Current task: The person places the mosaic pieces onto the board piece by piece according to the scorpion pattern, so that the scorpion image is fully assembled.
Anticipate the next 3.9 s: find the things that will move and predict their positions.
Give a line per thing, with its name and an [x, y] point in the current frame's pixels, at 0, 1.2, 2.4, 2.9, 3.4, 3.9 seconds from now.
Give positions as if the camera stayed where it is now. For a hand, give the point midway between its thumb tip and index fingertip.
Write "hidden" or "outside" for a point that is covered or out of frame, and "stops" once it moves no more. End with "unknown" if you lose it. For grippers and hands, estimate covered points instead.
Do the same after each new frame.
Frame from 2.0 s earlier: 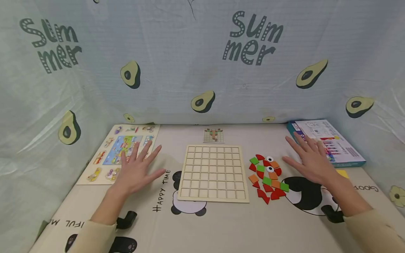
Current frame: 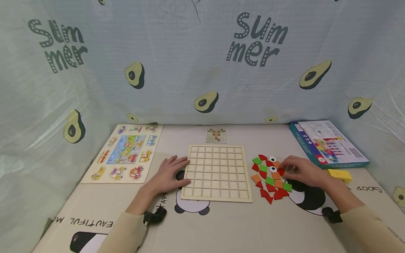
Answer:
red quarter-circle mosaic piece: [281, 172] [282, 171] [252, 156] [244, 156] [241, 154] [239, 155]
right hand: [277, 172] [277, 173] [249, 158] [239, 158] [236, 157] [235, 157]

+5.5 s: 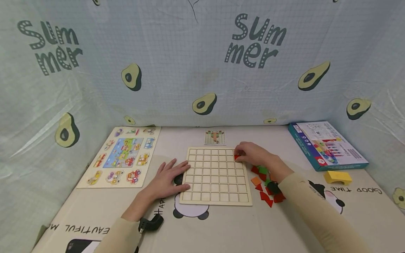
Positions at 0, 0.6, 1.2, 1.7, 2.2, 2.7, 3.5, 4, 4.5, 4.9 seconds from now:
green square mosaic piece: hidden hidden [255, 163] [256, 163] [255, 162] [253, 159] [233, 157] [229, 158] stops
right hand: [232, 159] [237, 157] [251, 161] [252, 164] [251, 163] [249, 159] [229, 157] [226, 160] [226, 159] [231, 154]

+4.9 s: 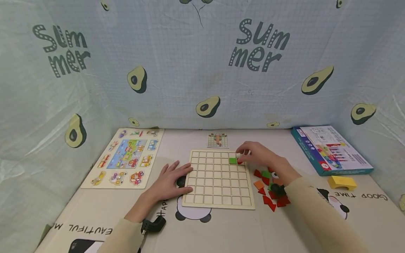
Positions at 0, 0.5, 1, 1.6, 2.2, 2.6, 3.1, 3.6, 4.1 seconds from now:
red quarter-circle mosaic piece: [266, 181] [266, 181] [266, 181] [266, 181] [264, 178] [263, 168] [263, 169] [260, 163] [244, 156]
green square mosaic piece: [266, 174] [266, 174] [266, 174] [266, 174] [268, 174] [269, 166] [270, 167] hidden hidden
right hand: [234, 156] [249, 154] [258, 160] [262, 174] [259, 178] [259, 171] [258, 171] [255, 166] [240, 159]

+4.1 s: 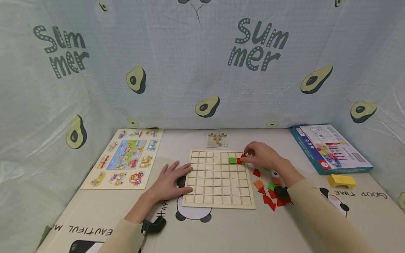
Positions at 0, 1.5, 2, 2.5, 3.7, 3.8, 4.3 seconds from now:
red quarter-circle mosaic piece: [244, 156] [233, 155] stops
right hand: [240, 158] [229, 153] [230, 155] [231, 152] [254, 162] [253, 165] [252, 173]

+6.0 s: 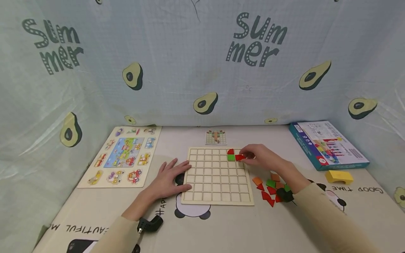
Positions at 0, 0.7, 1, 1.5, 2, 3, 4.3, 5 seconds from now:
red quarter-circle mosaic piece: [240, 157] [226, 155] [224, 156] stops
right hand: [238, 160] [222, 158] [219, 159] [219, 159] [222, 156] [262, 152] [273, 160] [275, 158]

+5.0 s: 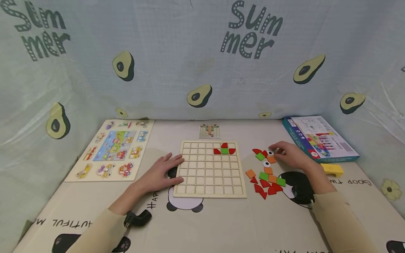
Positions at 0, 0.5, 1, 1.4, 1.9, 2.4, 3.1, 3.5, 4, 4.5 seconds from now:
white round eye mosaic piece: [270, 153] [270, 153] [273, 149] [252, 144] [234, 141] [221, 144] [217, 145] stops
right hand: [269, 152] [266, 154] [268, 150] [247, 145] [230, 143] [217, 145] [213, 146] [214, 146] [215, 143] [228, 140]

